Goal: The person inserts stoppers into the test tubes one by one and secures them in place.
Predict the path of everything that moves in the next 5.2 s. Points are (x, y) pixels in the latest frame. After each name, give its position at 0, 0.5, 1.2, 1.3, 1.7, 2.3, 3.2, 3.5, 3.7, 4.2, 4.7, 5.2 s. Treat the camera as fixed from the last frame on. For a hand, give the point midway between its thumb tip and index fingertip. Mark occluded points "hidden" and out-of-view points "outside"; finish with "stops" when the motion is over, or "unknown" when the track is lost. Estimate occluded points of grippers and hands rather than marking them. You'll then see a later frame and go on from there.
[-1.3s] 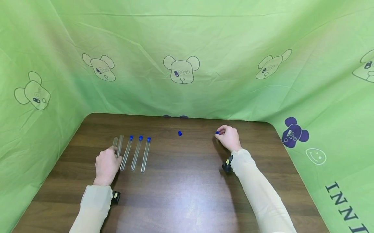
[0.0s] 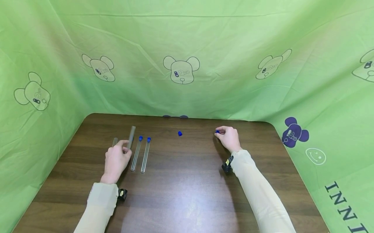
clear test tube: (130, 143) (134, 142) (138, 141) (139, 141) (144, 141) (149, 141) (161, 144) (165, 145) (168, 147) (174, 150) (180, 153) (183, 155)
blue stopper: (217, 131) (218, 131) (216, 130) (215, 130) (214, 129) (213, 129) (210, 126) (208, 126) (207, 126) (203, 128) (200, 130) (196, 132)
left hand: (138, 146) (143, 144) (146, 143) (147, 143) (153, 143) (159, 143) (172, 146) (175, 147) (178, 149) (185, 152) (190, 155) (193, 157)
right hand: (225, 131) (226, 131) (224, 130) (224, 130) (222, 129) (221, 128) (218, 126) (217, 126) (216, 126) (212, 127) (210, 128) (206, 129)

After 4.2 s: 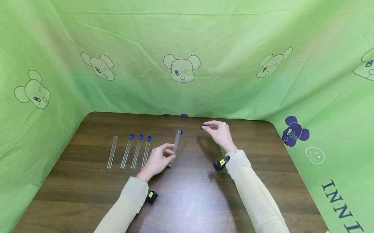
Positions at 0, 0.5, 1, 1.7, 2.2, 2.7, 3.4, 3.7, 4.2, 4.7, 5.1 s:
clear test tube: (175, 149) (180, 151) (183, 154) (186, 154) (186, 154) (187, 155) (186, 154) stops
blue stopper: (203, 127) (201, 129) (197, 131) (193, 132) (192, 134) (191, 134) (189, 133) stops
left hand: (185, 151) (190, 153) (193, 155) (196, 156) (197, 156) (197, 157) (198, 157) (197, 156) stops
right hand: (213, 126) (211, 127) (206, 128) (203, 129) (202, 130) (202, 131) (199, 132) (196, 135) stops

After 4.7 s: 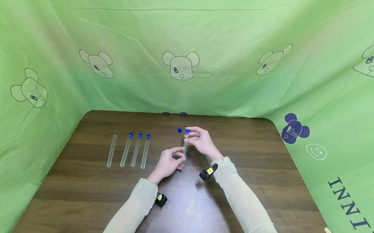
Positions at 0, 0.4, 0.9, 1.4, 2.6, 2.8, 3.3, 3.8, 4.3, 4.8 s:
clear test tube: (184, 151) (184, 151) (184, 152) (183, 152) (175, 149) (171, 147) (160, 145) (147, 144) (131, 141) (119, 141)
blue stopper: (188, 131) (187, 131) (187, 132) (187, 132) (180, 129) (175, 127) (163, 125) (149, 125) (131, 121) (118, 122)
left hand: (195, 153) (194, 153) (194, 153) (194, 153) (186, 149) (182, 148) (171, 146) (159, 146) (141, 143) (128, 143)
right hand: (196, 134) (196, 134) (195, 134) (195, 134) (192, 130) (193, 130) stops

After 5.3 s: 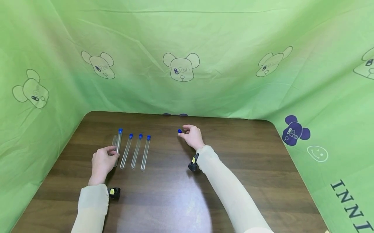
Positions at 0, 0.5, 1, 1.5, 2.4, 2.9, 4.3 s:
clear test tube: (114, 142) (114, 142) (114, 142) (114, 142) (111, 150) (108, 152) (129, 138)
blue stopper: (180, 131) (180, 131) (174, 132) (171, 129) (170, 136) (172, 137) (180, 131)
left hand: (127, 150) (127, 152) (128, 153) (127, 149) (119, 150) (117, 154) (139, 139)
right hand: (190, 130) (189, 132) (186, 134) (183, 129) (176, 136) (179, 137) (188, 131)

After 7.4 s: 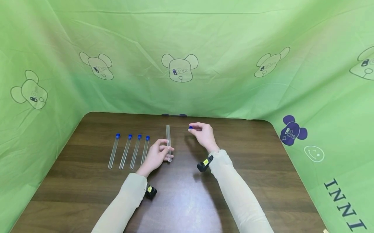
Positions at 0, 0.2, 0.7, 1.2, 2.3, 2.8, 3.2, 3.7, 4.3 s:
clear test tube: (169, 144) (171, 145) (177, 150) (180, 154) stops
blue stopper: (191, 127) (191, 127) (191, 128) (190, 128) (189, 132) (186, 135) stops
left hand: (180, 144) (182, 146) (188, 150) (191, 153) (195, 155) stops
right hand: (199, 127) (199, 126) (200, 126) (201, 125) (199, 128) (196, 131) (195, 132) (193, 134) (192, 136)

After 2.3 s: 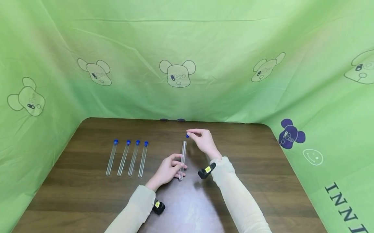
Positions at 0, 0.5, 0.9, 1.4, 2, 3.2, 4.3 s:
right hand: (197, 132) (194, 135) (194, 137) (192, 138) stops

